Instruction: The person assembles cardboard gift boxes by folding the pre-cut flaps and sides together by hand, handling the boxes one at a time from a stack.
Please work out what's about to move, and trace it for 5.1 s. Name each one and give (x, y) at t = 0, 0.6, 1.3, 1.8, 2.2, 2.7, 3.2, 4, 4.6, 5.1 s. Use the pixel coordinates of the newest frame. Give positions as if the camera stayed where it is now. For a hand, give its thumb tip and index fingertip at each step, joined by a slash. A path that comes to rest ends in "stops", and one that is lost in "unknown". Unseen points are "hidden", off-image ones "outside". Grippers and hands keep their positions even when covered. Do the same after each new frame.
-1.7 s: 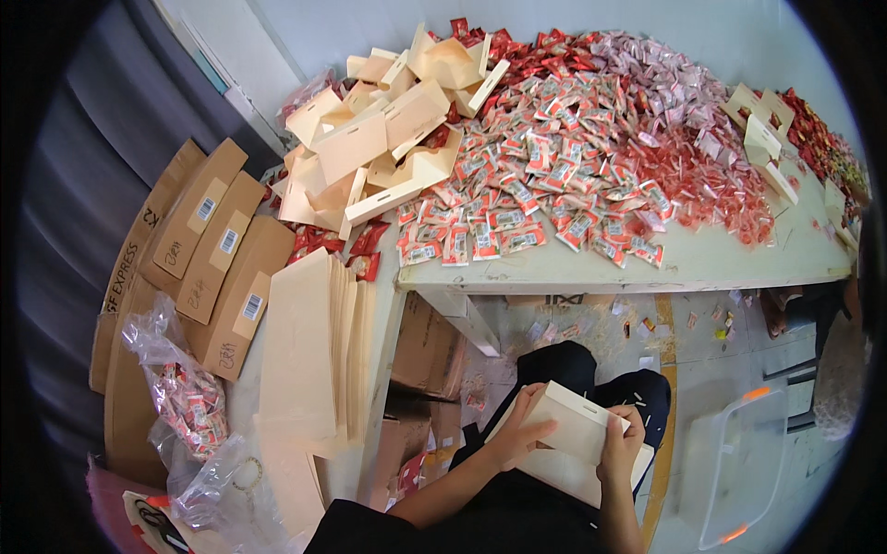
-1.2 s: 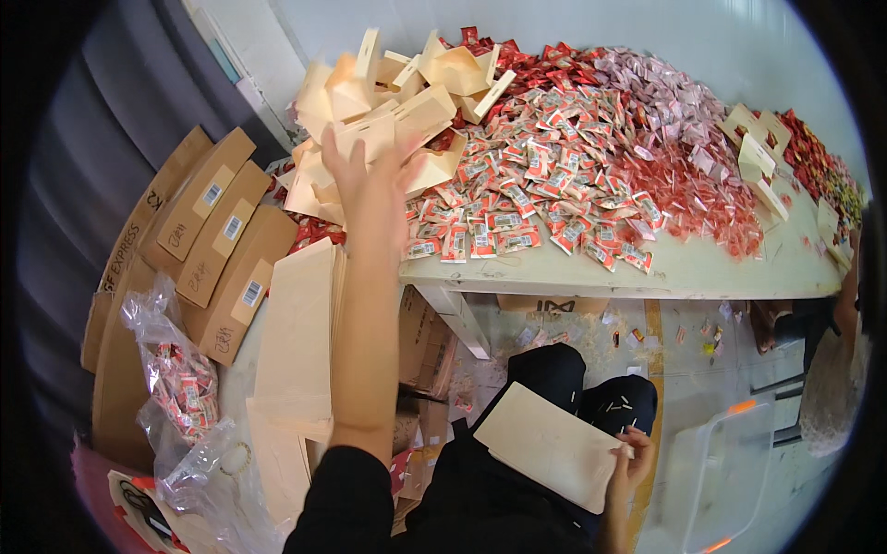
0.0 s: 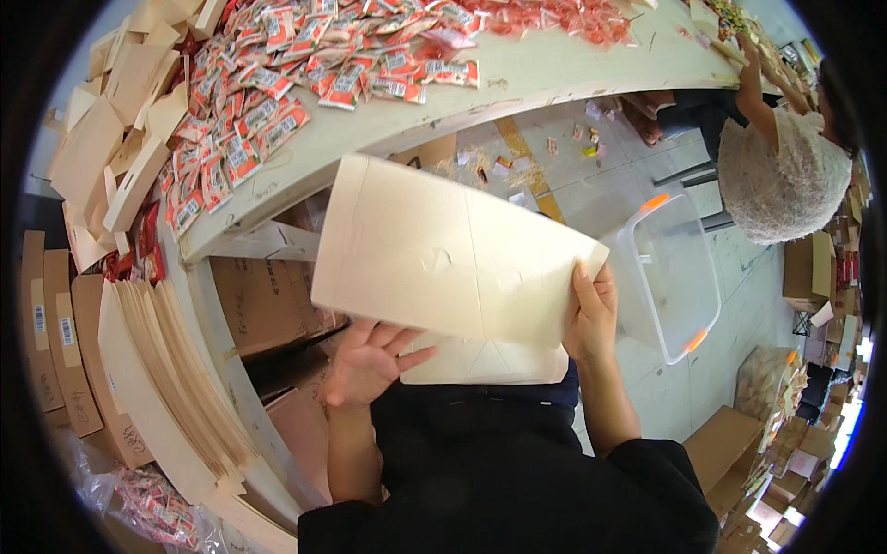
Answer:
cream pre-cut cardboard box blank: (455, 259) (408, 294) (377, 293) (388, 297) (424, 304) (453, 328) (466, 333) (417, 227) (393, 251) (398, 254)
left hand: (358, 382)/(394, 300) (445, 336)/(449, 316) (466, 354)/(468, 331) (468, 350)/(470, 323) (503, 374)/(496, 340) (354, 337)/(398, 296) (390, 328)/(417, 307) (459, 338)/(460, 321) (473, 335)/(475, 311) (471, 343)/(471, 316)
right hand: (582, 264)/(571, 249) (552, 305)/(519, 285) (491, 326)/(487, 309) (504, 319)/(495, 319) (547, 276)/(532, 271) (559, 264)/(548, 262) (570, 260)/(547, 267) (498, 329)/(499, 303) (492, 328)/(485, 304) (494, 327)/(513, 276)

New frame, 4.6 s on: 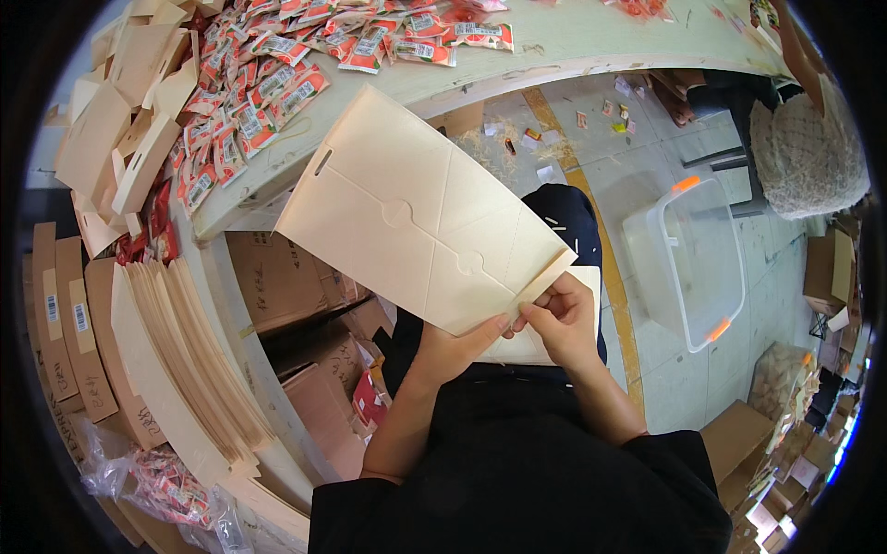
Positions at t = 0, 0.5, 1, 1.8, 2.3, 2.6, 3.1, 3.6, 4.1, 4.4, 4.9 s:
cream pre-cut cardboard box blank: (423, 222) (429, 225) (428, 233) (454, 232) (480, 252) (458, 282) (481, 290) (512, 308) (466, 278) (464, 271) (472, 282)
left hand: (505, 315)/(508, 289) (502, 323)/(503, 295) (512, 331)/(513, 306) (499, 341)/(504, 317) (506, 352)/(505, 300) (465, 326)/(469, 290) (471, 321)/(466, 285) (506, 331)/(501, 295) (470, 314)/(459, 278) (480, 301)/(467, 271) (437, 313)/(445, 292)
right hand: (525, 308)/(519, 282) (527, 307)/(549, 254) (537, 305)/(570, 260) (595, 278)/(610, 209) (495, 307)/(558, 213) (480, 329)/(520, 237) (545, 282)/(567, 227) (547, 283)/(547, 237) (489, 310)/(489, 286) (466, 305)/(482, 257) (502, 300)/(496, 296)

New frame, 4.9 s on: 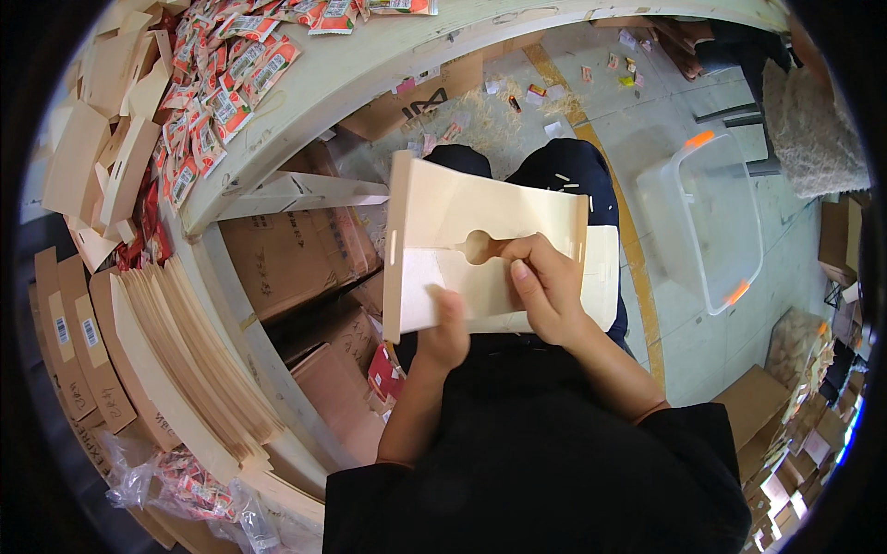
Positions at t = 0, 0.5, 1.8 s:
cream pre-cut cardboard box blank: (478, 249) (488, 271) (454, 283)
left hand: (443, 285)/(451, 261) (428, 356)/(454, 273) (430, 291)/(401, 231)
right hand: (512, 267)/(505, 263) (483, 308)/(508, 299) (536, 301)/(547, 242)

